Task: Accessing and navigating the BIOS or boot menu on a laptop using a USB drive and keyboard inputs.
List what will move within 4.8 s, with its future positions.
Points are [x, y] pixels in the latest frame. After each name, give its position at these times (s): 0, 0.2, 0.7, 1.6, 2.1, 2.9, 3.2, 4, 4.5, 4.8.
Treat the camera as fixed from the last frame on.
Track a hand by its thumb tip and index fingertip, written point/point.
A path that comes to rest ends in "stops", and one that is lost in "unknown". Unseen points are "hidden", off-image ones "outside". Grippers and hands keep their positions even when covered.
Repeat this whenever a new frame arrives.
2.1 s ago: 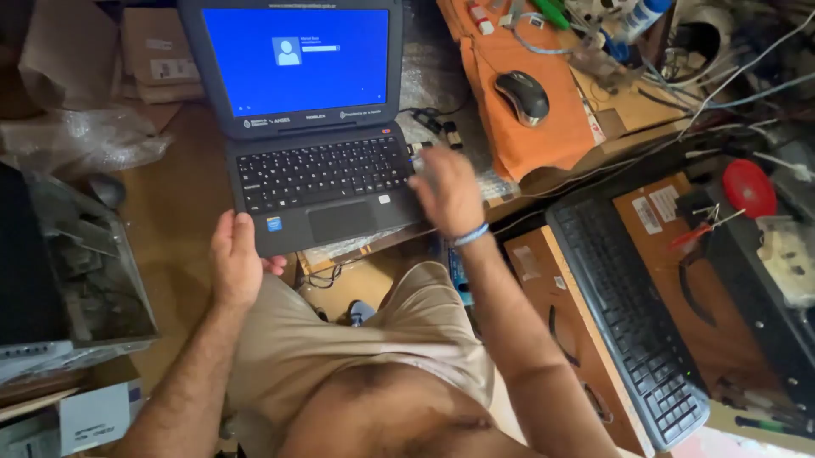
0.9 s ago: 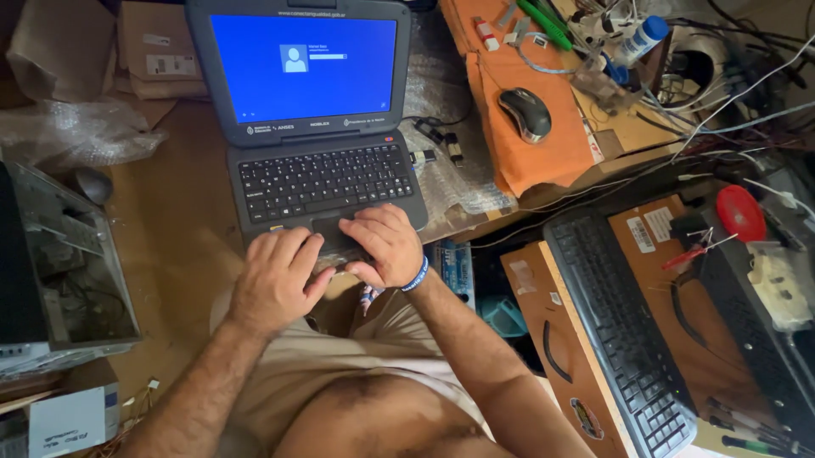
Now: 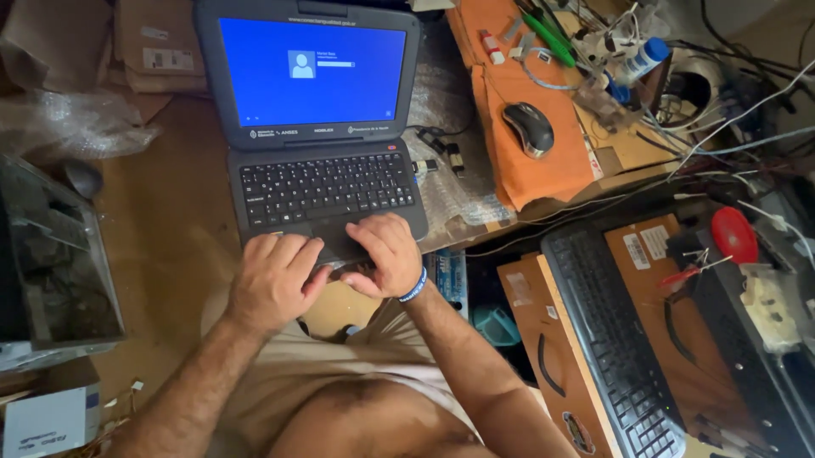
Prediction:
silver and black USB drive: [424, 167] [424, 167] [424, 167] [424, 167] [424, 167] [424, 170] [420, 176] [437, 178] [468, 172] hidden
left hand: [327, 265]/[320, 242] [326, 264]/[320, 243] [327, 262]/[321, 242] [332, 262]/[324, 242] [332, 261]/[324, 240] [321, 260]/[319, 241] [329, 262]/[310, 233] [338, 255]/[317, 223] [338, 257]/[318, 225] [314, 254]/[289, 214]
right hand: [346, 282]/[347, 227] [344, 282]/[347, 228] [343, 279]/[346, 229] [349, 277]/[349, 233] [347, 277]/[347, 234] [419, 177]/[421, 152] [414, 182]/[417, 167] [433, 184]/[435, 165] [453, 174]/[468, 153] [431, 153]/[439, 131]

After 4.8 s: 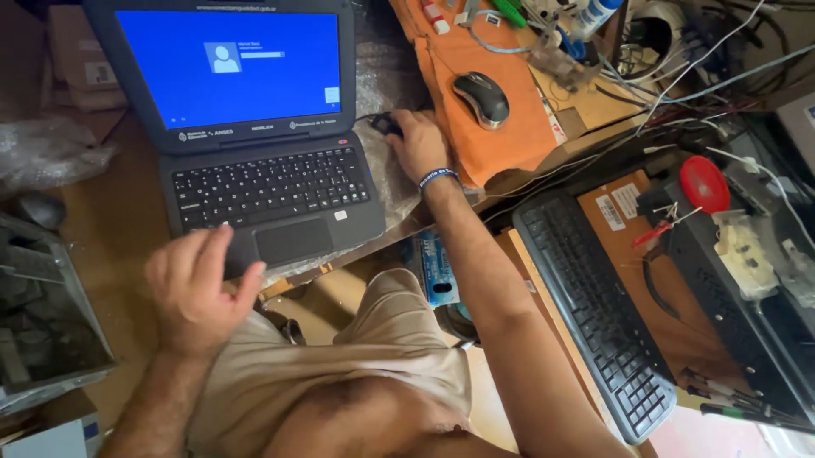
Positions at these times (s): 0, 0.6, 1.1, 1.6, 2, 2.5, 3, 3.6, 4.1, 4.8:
black USB drive: [386, 125] [386, 157] [382, 157] [383, 158] [388, 156] [385, 151] [386, 158] [384, 159] [385, 163] [388, 167]
left hand: [262, 264]/[227, 227] [177, 231]/[193, 232] [171, 233]/[179, 231] [170, 231]/[177, 237] [159, 230]/[166, 240] [156, 232]/[170, 241] [158, 230]/[172, 235] stops
right hand: [387, 138]/[392, 113] [400, 164]/[393, 149] [394, 164]/[387, 148] [393, 163]/[388, 148] [406, 160]/[397, 145] [404, 155]/[395, 138] [401, 161]/[395, 146] [397, 162]/[387, 148] [402, 154]/[390, 154] [385, 168]/[385, 161]

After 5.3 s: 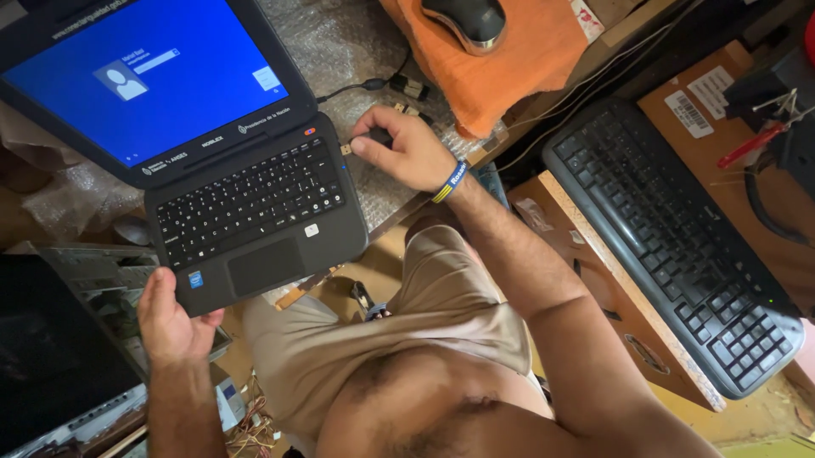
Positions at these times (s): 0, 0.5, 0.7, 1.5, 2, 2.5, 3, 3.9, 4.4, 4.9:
black USB drive: [367, 141] [367, 138] [373, 144] [362, 143] [358, 105] stops
left hand: [165, 266]/[184, 268] [165, 266]/[184, 265] [165, 266]/[182, 263] [169, 267]/[179, 269] [177, 266]/[193, 268] [190, 266]/[211, 264] [192, 290]/[141, 276] [299, 285]/[259, 252] [294, 282]/[260, 252] [291, 282]/[256, 261]
right hand: [355, 144]/[358, 137] [362, 145]/[363, 134] [362, 152]/[360, 142] [352, 152]/[348, 135] [401, 140]/[409, 106] [418, 125]/[422, 98] [298, 301]/[272, 257] [291, 304]/[260, 243] [297, 302]/[267, 238] [286, 299]/[264, 232]

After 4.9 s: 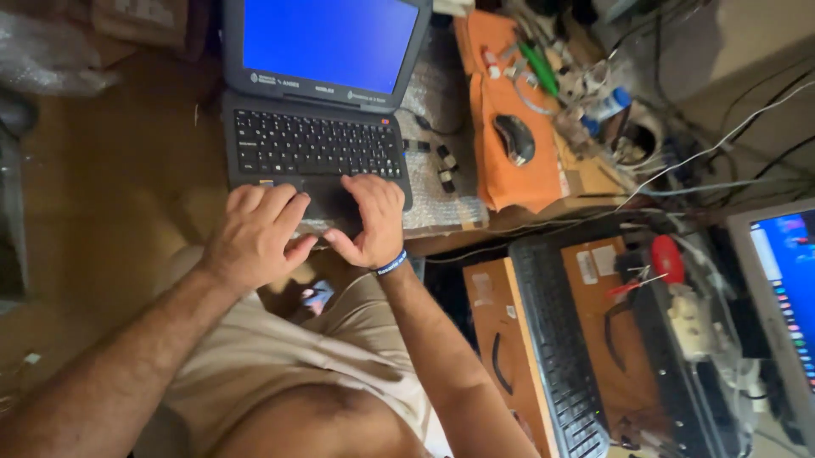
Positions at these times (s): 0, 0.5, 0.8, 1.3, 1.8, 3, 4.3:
left hand: [314, 232]/[307, 197] [311, 244]/[307, 200] [314, 254]/[306, 202] [309, 257]/[306, 204] [306, 262]/[308, 213] [317, 214]/[308, 201] [315, 211]/[311, 198]
right hand: [323, 238]/[344, 177] [319, 238]/[340, 179] [322, 241]/[343, 181] [331, 240]/[350, 182] [329, 240]/[354, 183] [357, 156]/[374, 117] [346, 161]/[357, 126]

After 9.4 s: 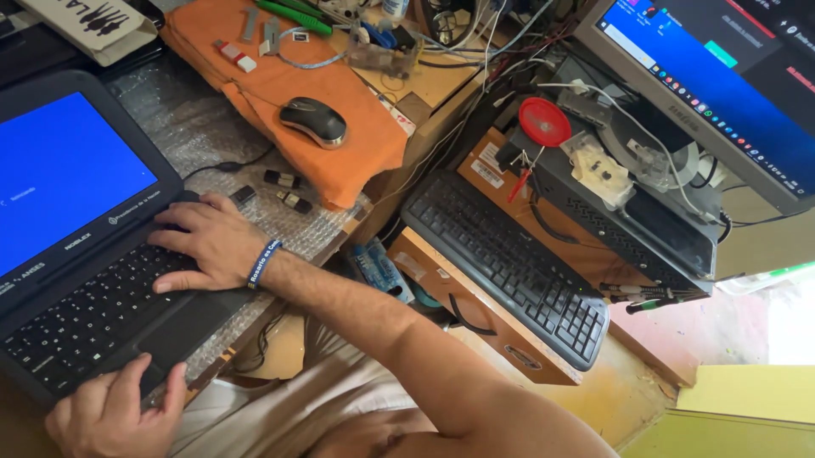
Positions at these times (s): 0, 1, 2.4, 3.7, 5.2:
left hand: [176, 359]/[146, 359] [166, 374]/[139, 368] [169, 374]/[138, 368] stops

